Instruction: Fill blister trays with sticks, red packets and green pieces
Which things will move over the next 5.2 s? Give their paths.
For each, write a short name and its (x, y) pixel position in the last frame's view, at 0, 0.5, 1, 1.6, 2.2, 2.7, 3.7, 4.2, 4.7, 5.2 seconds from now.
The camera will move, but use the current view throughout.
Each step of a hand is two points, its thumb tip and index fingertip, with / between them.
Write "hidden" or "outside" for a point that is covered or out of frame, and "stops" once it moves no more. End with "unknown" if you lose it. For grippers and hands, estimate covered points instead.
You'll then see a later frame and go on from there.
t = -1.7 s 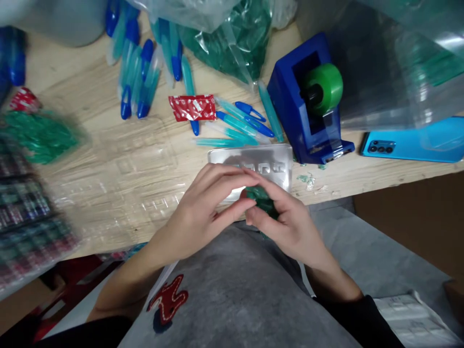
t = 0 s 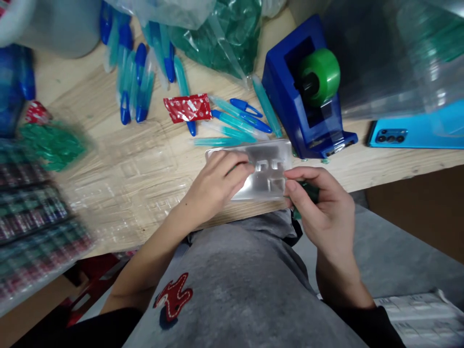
handful of green pieces: (308, 192) (290, 199) (284, 203) (278, 201) (309, 185) (307, 184) (292, 219) (283, 217) (282, 210) (295, 207)
small green piece: hidden hidden (270, 195) (267, 196) (249, 167) (268, 166) (275, 168) stops
small green piece: hidden hidden hidden hidden hidden hidden (274, 194) (269, 184) (254, 202) (273, 199)
left hand: (248, 176)/(257, 171) (253, 178)/(260, 168) (259, 203)/(267, 197) (258, 201)/(274, 197) (244, 172)/(254, 160) (266, 172)/(272, 159) (254, 194)/(271, 191) (265, 212)/(278, 211) (247, 202)/(244, 200) (267, 198)/(273, 196)
right hand: (286, 180)/(284, 174) (279, 198)/(272, 168) (265, 212)/(272, 152) (257, 205)/(259, 154) (298, 184)/(291, 162) (293, 185)/(292, 161) (280, 194)/(269, 180) (285, 167)/(273, 171) (267, 203)/(261, 190) (273, 201)/(273, 197)

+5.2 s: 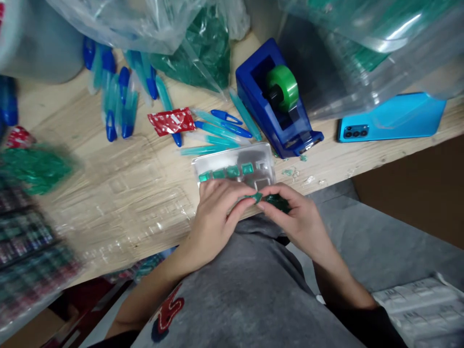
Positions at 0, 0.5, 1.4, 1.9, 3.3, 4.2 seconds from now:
clear blister tray: (233, 170) (233, 170) (233, 170) (235, 176) (234, 177) (228, 180)
handful of green pieces: (278, 202) (286, 184) (294, 181) (302, 183) (291, 203) (290, 226)
small green piece: (233, 171) hidden hidden (234, 171) (232, 172) (219, 173)
small green piece: (247, 168) hidden hidden (249, 169) (246, 169) (238, 170)
small green piece: (257, 197) (268, 176) (270, 165) (265, 165) (260, 168) (259, 170)
left hand: (251, 196)/(256, 194) (262, 180)/(266, 175) (262, 171)/(268, 163) (242, 206)/(244, 201) (237, 196)/(239, 205) (238, 220)/(243, 206)
right hand: (257, 200)/(257, 195) (265, 182)/(265, 180) (277, 173)/(270, 168) (283, 175)/(278, 170) (269, 201)/(273, 175) (271, 196)/(254, 197)

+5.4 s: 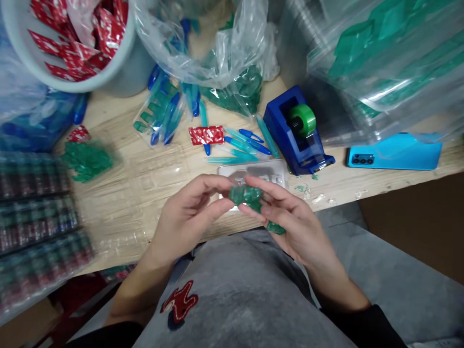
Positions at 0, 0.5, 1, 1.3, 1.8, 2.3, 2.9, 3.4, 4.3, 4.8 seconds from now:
handful of green pieces: (257, 205) (259, 208) (251, 218) (246, 207) (266, 199) (266, 205) (260, 208) (280, 214) (329, 232) (363, 229)
small green piece: (238, 194) (231, 204) (232, 223) (228, 208) (226, 183) (227, 186) hidden hidden (226, 184) (226, 184)
small green piece: hidden hidden hidden hidden hidden hidden (254, 193) (266, 203) (305, 220) (366, 209)
left hand: (233, 200)/(239, 188) (224, 204)/(227, 202) (225, 220)/(225, 216) (222, 210)/(222, 200) (221, 185)/(227, 180) (230, 194)/(237, 181) (247, 202)/(255, 200) (252, 207)/(264, 206) (287, 219)/(293, 220) (313, 198)/(315, 196)
right hand: (256, 206)/(248, 180) (233, 213)/(229, 194) (231, 221)/(239, 224) (229, 206)/(234, 208) (251, 193)/(248, 190) (271, 174)/(248, 180) (261, 192)/(241, 181) (255, 216)/(255, 189) (294, 228)/(308, 214) (372, 204)/(352, 197)

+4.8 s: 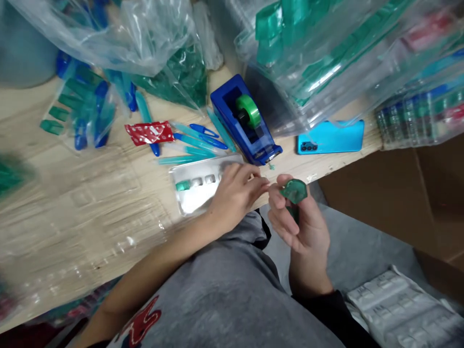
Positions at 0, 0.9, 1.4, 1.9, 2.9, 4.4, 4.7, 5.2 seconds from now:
handful of green pieces: (293, 210) (235, 200) hidden hidden (276, 220) (228, 214) (226, 216) (224, 216)
small green piece: (294, 190) (217, 196) (197, 180) (191, 180) hidden (192, 180) stops
small green piece: hidden hidden hidden hidden (258, 193) (209, 222) (204, 219) (202, 221)
left hand: (265, 186)/(267, 183) (192, 199)/(200, 194) (99, 180)/(101, 182) (132, 188)/(139, 182) (251, 199)/(263, 184) (203, 217)/(204, 218) (197, 216)/(199, 217) (194, 217)/(195, 218)
right hand: (299, 185)/(284, 181) (219, 201)/(210, 186) (207, 184)/(194, 175) (195, 186)/(188, 177) (304, 167)/(256, 155) (211, 219)/(202, 216) (205, 218)/(202, 218) (207, 220)/(205, 225)

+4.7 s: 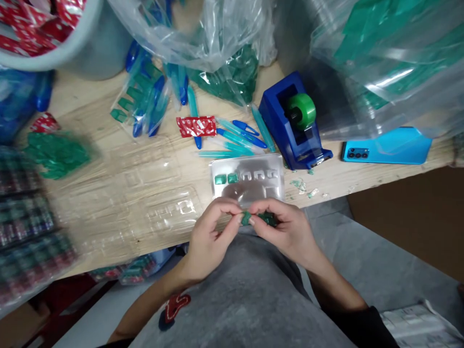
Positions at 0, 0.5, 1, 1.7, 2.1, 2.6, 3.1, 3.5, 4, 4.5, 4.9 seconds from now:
handful of green pieces: (268, 219) (267, 219) (265, 214) (264, 216) (267, 220) (267, 223) (259, 230) (267, 230) (259, 230) (266, 222) (267, 229)
small green piece: (246, 218) (245, 221) (232, 216) (234, 212) (232, 216) (237, 210) (235, 211) (238, 217) (229, 216) (230, 213) (239, 214)
left hand: (238, 214)/(241, 216) (237, 215)/(240, 217) (218, 213)/(220, 215) (224, 215)/(227, 203) (220, 221)/(222, 212) (226, 220)/(233, 209) (229, 217)/(237, 215) (226, 224)/(235, 216) (219, 215)/(227, 220) (210, 215)/(223, 215) (222, 220)/(233, 208)
right hand: (246, 218)/(244, 217) (248, 220)/(248, 225) (242, 212)/(232, 203) (235, 218)/(241, 219) (237, 218)/(239, 217) (245, 216)/(240, 225) (241, 215)/(237, 229) (246, 220)/(241, 229) (241, 220)/(241, 232) (241, 221)/(242, 218) (246, 215)/(248, 231)

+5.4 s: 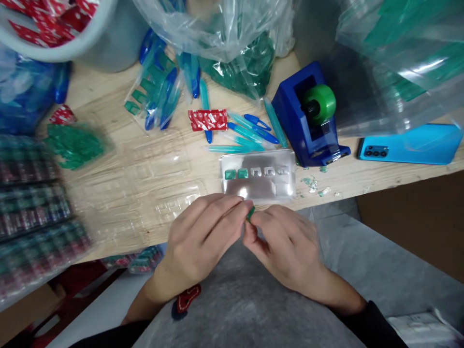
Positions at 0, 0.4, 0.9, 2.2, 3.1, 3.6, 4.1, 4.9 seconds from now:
handful of green pieces: (281, 224) (281, 223) (280, 221) (254, 203) hidden hidden (267, 176) hidden
small green piece: (250, 213) (244, 215) (251, 214) (167, 205) (251, 173) stops
left hand: (239, 217)/(252, 205) (229, 206)/(240, 205) (244, 208)/(244, 207) (172, 204)/(168, 190) (230, 200)/(241, 194) (233, 198)/(243, 193) (246, 172)/(253, 170) (236, 164)/(247, 158)
right hand: (250, 219)/(249, 234) (253, 221)/(252, 234) (250, 222)/(244, 202) (251, 208)/(242, 199) (261, 178)/(247, 172) (251, 176)/(247, 174) (257, 177)/(251, 174) (256, 178)/(248, 173)

